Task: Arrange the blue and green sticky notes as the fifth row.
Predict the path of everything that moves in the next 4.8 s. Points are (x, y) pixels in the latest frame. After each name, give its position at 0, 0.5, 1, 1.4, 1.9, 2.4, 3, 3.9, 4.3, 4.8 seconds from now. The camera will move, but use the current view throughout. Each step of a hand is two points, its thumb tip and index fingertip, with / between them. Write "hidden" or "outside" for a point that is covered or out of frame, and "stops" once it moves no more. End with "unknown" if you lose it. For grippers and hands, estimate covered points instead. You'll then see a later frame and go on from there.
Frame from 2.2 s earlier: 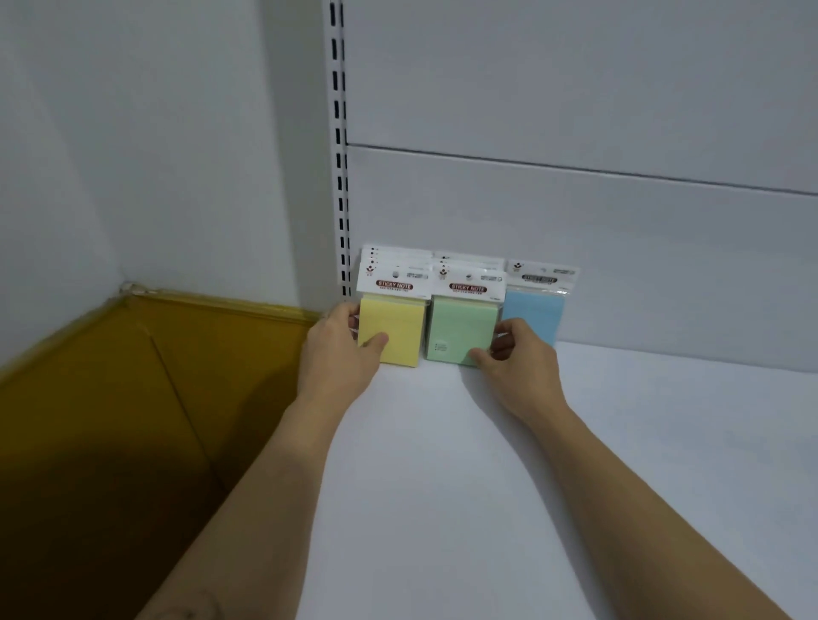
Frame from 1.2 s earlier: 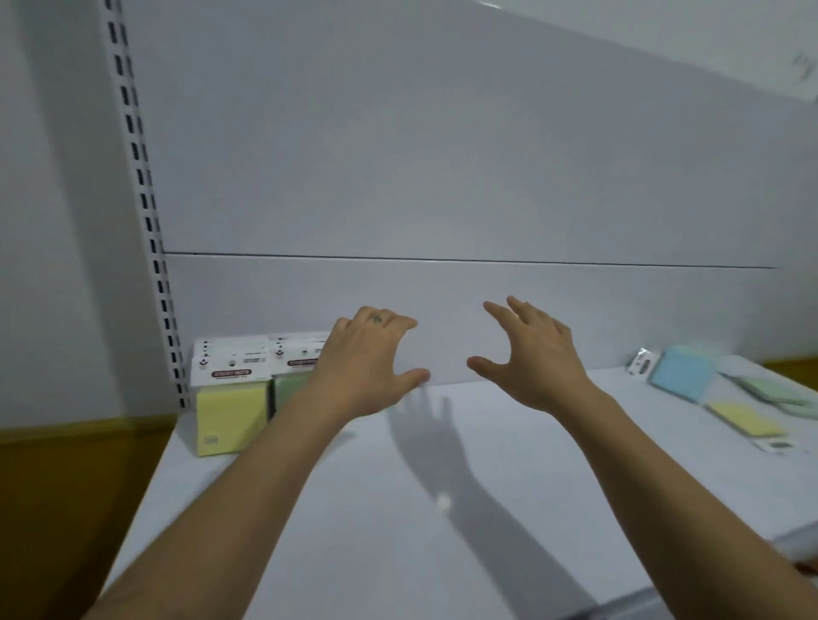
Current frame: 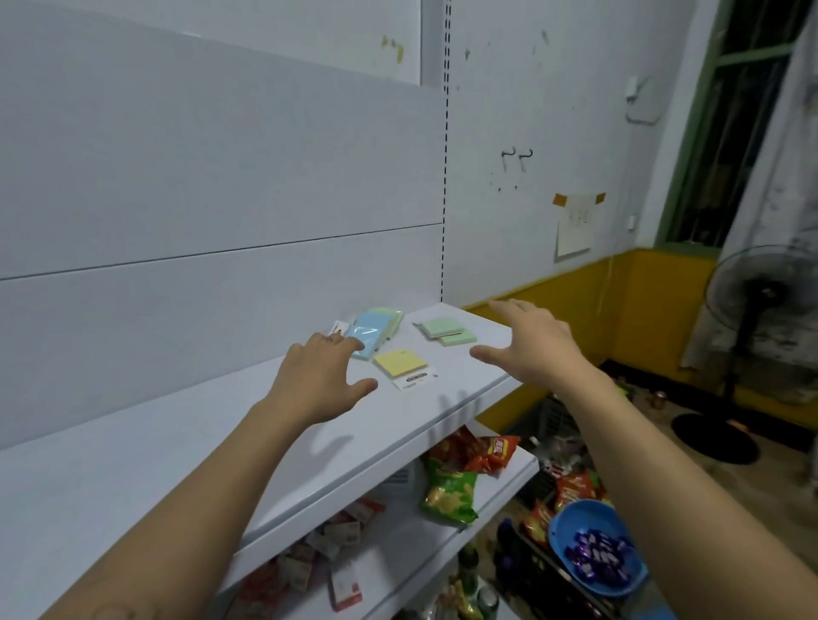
blue sticky note pack: (364, 334) (364, 334) (364, 334) (368, 332) (357, 338) (342, 347) (347, 348) (345, 327) (312, 313) (148, 365)
blue sticky note pack: hidden hidden hidden hidden (374, 321) (374, 331) (379, 326) (383, 310) (357, 290) (226, 301)
left hand: (377, 374)/(363, 335) (368, 352)/(357, 318) (363, 351)/(356, 330) (375, 342)/(358, 330) (368, 345)/(354, 331) (345, 352)/(346, 336) (363, 356)/(320, 336) (347, 336)/(342, 330) (314, 326)/(313, 317) (157, 384)/(140, 380)
right hand: (470, 343)/(492, 294) (435, 337)/(453, 297) (402, 334)/(415, 306) (389, 323)/(391, 305) (377, 316)/(376, 317) (381, 328)/(379, 320) (373, 336)/(372, 310) (391, 315)/(392, 311) (368, 298)/(368, 293) (245, 311)/(244, 305)

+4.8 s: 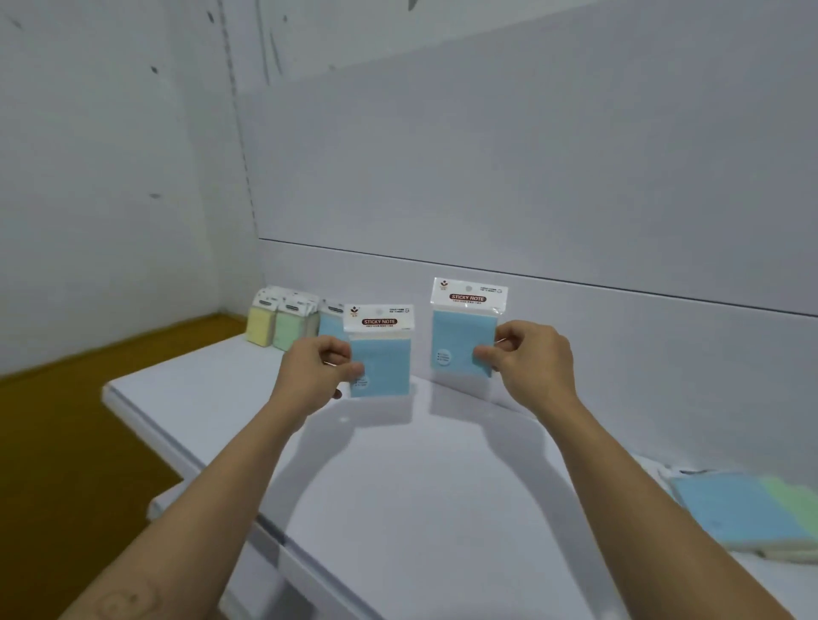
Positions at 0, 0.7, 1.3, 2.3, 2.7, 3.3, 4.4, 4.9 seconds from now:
blue sticky note pack: (380, 353) (296, 339) (326, 331) (324, 328) (321, 324) (304, 313) hidden hidden
blue sticky note pack: (464, 330) (353, 342) (350, 353) (353, 358) (354, 358) (341, 345) (321, 330) (322, 325)
left hand: (362, 371)/(352, 361) (282, 346)/(277, 338) (308, 330)/(306, 335) (332, 349)/(316, 338) (324, 345)/(319, 340) (318, 346)/(313, 334) (307, 334)/(307, 325) (386, 365)/(400, 342)
right hand: (478, 350)/(484, 343) (353, 354)/(357, 354) (346, 365)/(341, 358) (346, 371)/(347, 364) (348, 371)/(349, 364) (339, 361)/(339, 351) (325, 338)/(341, 328) (420, 380)/(457, 349)

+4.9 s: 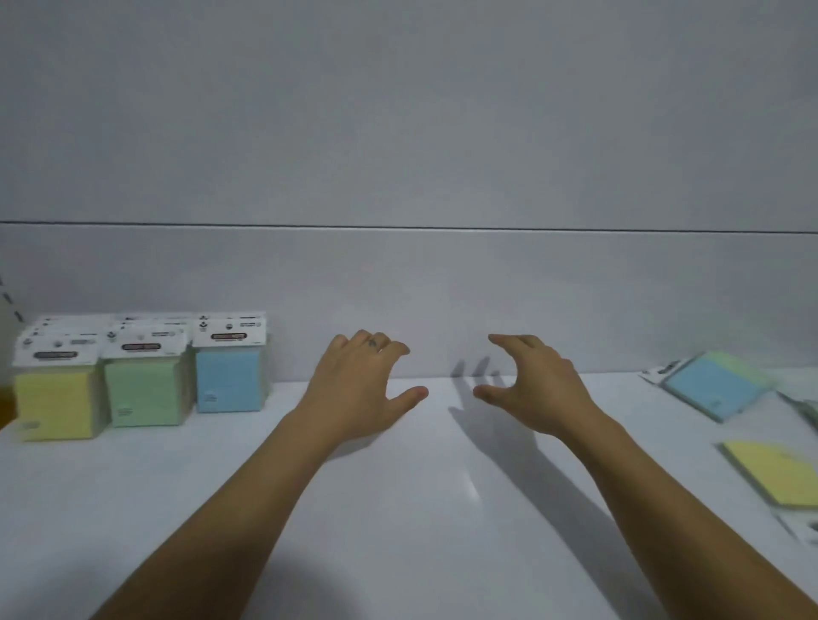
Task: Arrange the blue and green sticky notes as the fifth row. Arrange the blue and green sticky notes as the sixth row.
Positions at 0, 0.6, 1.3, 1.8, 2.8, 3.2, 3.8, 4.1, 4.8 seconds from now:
blue sticky note pack: (707, 386) (707, 386) (716, 386) (696, 389) (673, 372) (544, 353) (276, 413) (228, 388) (230, 376)
green sticky note pack: (744, 369) (744, 369) (752, 371) (767, 382) (771, 361) (637, 329) (400, 372) (323, 376) (298, 378)
left hand: (427, 384)/(410, 345) (701, 402)/(676, 367) (731, 403)/(698, 364) (695, 412)/(673, 360) (660, 381)/(653, 367) (529, 372)/(524, 358) (257, 435)/(239, 419) (203, 404)/(194, 391) (215, 379)/(198, 379)
right hand: (473, 386)/(490, 331) (758, 399)/(771, 368) (776, 363)/(763, 355) (772, 389)/(771, 368) (776, 368)/(788, 363) (652, 344)/(655, 335) (423, 390)/(428, 383) (344, 390)/(350, 386) (316, 395)/(314, 391)

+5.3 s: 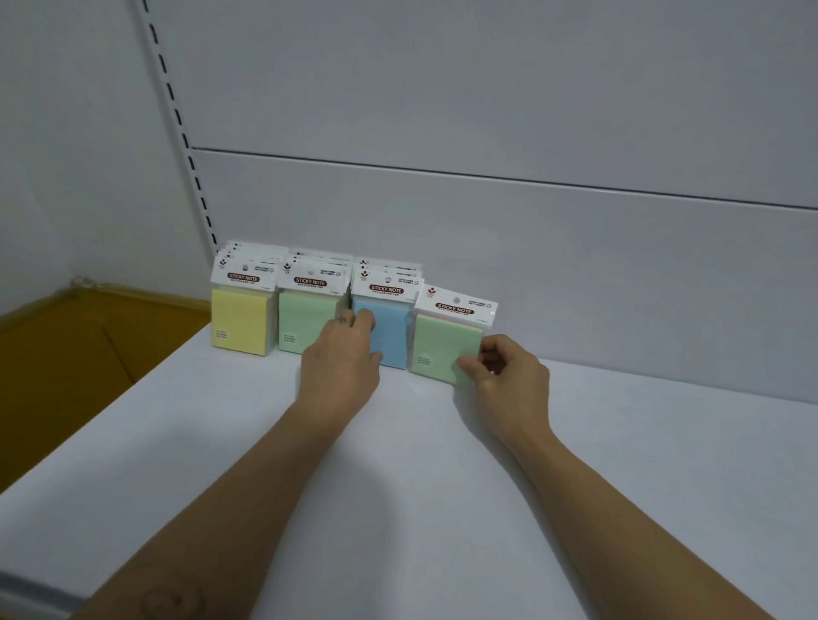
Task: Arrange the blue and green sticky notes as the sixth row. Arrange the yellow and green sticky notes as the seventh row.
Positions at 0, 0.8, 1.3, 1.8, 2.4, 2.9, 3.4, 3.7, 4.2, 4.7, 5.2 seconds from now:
green sticky note pack: (450, 339) (353, 313) (319, 322) (316, 317) (301, 317) stops
left hand: (376, 343)/(366, 322) (322, 325)/(314, 308) (289, 327)/(282, 321) (335, 341)/(302, 327) (406, 342)/(386, 312) (706, 410)/(674, 343) outside outside outside outside outside
right hand: (463, 360)/(467, 353) (409, 355)/(424, 329) (434, 389)/(473, 356) (433, 390)/(472, 356) (452, 353)/(486, 301) (737, 392)/(770, 333) outside outside outside outside outside

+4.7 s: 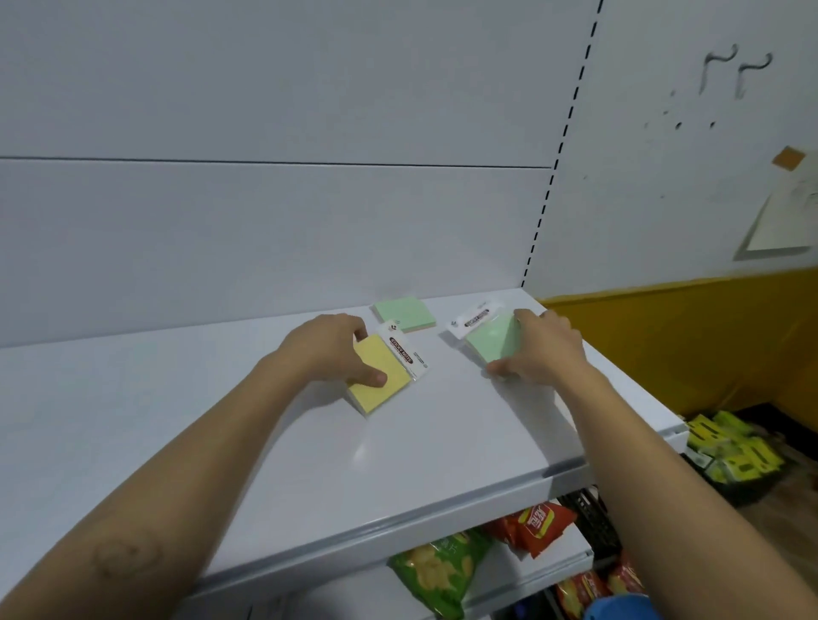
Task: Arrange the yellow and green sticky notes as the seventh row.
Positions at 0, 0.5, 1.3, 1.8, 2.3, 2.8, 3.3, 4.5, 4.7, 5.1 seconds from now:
yellow sticky note pack: (382, 369) (311, 330) outside outside outside outside outside outside stops
green sticky note pack: (492, 334) (438, 310) (70, 287) outside outside outside outside outside stops
left hand: (384, 379)/(364, 347) (303, 330)/(289, 315) outside outside outside outside outside outside outside (175, 276)/(181, 217)
right hand: (485, 364)/(520, 319) (453, 320)/(472, 306) (91, 310)/(95, 287) outside outside outside outside outside outside (240, 259)/(285, 202)

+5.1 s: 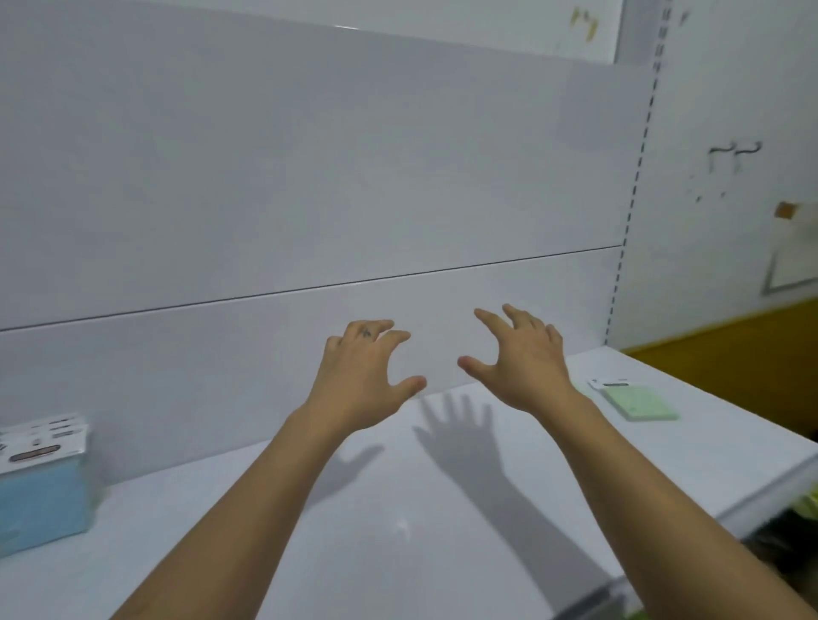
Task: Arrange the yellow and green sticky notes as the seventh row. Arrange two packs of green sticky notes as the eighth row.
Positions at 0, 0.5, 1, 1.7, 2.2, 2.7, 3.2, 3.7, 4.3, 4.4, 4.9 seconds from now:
green sticky note pack: (531, 383) (531, 383) (533, 384) (541, 424) (515, 425) (413, 389) (163, 461) outside outside outside outside
green sticky note pack: (635, 400) (635, 400) (639, 393) (624, 409) (628, 410) (517, 379) (306, 403) (99, 465) outside outside outside
left hand: (425, 372)/(410, 325) (561, 400)/(543, 364) (576, 401)/(549, 376) (571, 429)/(521, 396) (526, 422)/(518, 414) (417, 407)/(407, 395) (139, 501)/(111, 491) outside outside outside outside
right hand: (460, 352)/(480, 303) (617, 393)/(635, 367) (631, 407)/(633, 394) (618, 419)/(635, 391) (632, 413)/(632, 400) (526, 393)/(536, 382) (320, 411)/(329, 399) (133, 478)/(139, 460) outside outside outside

